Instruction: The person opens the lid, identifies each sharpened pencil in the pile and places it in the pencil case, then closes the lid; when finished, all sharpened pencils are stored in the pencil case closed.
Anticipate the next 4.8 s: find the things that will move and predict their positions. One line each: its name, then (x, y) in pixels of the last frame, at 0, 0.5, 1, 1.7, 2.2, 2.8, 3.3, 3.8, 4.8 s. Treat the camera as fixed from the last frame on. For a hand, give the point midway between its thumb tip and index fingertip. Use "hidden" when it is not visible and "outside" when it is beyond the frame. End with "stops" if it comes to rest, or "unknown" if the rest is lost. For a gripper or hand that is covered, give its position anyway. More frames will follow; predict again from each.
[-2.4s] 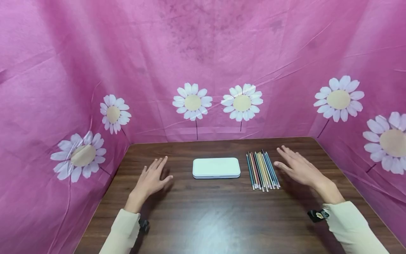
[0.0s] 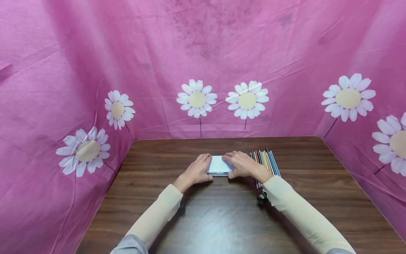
white hinged pencil case: (219, 166) (219, 166) (220, 165) (220, 159) stops
left hand: (215, 168) (206, 165) stops
right hand: (230, 167) (230, 166) (231, 159) (234, 142) (241, 137) (242, 138) (255, 134) (280, 153) (289, 174)

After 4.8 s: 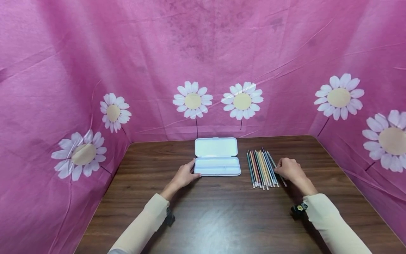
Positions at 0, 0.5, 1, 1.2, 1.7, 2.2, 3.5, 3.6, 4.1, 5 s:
light blue pencil: (277, 169) (278, 167) (267, 157) (260, 154) (241, 151) (226, 153) (220, 165) stops
right hand: (284, 172) (284, 171) (275, 160) (267, 157) (248, 154) (233, 155) (227, 164) (227, 165) (228, 165) (261, 153)

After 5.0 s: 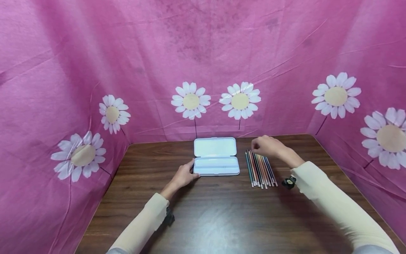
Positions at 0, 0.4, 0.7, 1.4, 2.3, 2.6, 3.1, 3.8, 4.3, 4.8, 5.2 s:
teal blue pencil: (271, 169) (271, 169) (271, 169) (275, 169) (272, 161) (264, 156) (250, 152) (230, 152) (222, 153) (218, 159) (217, 164)
right hand: (259, 153) (276, 162) (276, 168) (282, 173) (277, 164) (272, 160) (258, 155) (238, 153) (227, 153) (224, 159) (223, 163)

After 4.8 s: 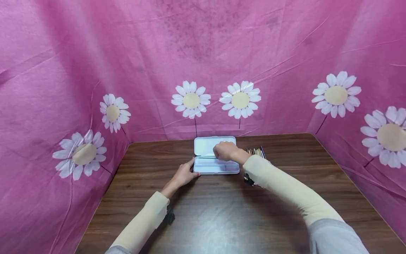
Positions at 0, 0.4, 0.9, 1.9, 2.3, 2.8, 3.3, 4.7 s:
right hand: (224, 158) (223, 162) (223, 163) (245, 148) (261, 148) (271, 160) (274, 165) (267, 159)

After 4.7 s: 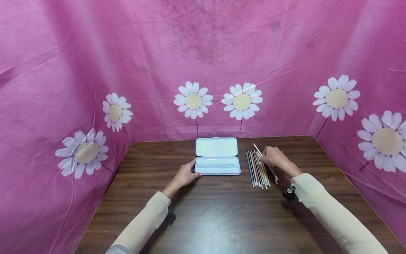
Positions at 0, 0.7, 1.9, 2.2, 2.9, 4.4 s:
cream pencil: (265, 162) (247, 150) (220, 155) (217, 157) (216, 163) (217, 163)
right hand: (268, 160) (251, 151) (224, 157) (222, 160) (220, 164) (262, 154)

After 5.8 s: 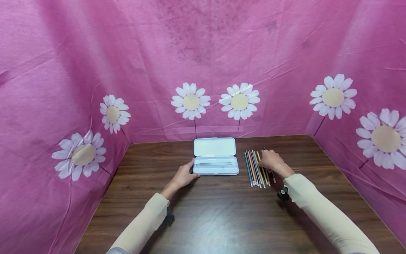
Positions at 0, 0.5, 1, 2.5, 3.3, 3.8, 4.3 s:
yellow pencil: (263, 168) (264, 168) (264, 165) (240, 149) (221, 151) (214, 156) (215, 158)
right hand: (268, 165) (267, 165) (266, 164) (245, 151) (225, 152) (220, 157) (219, 159)

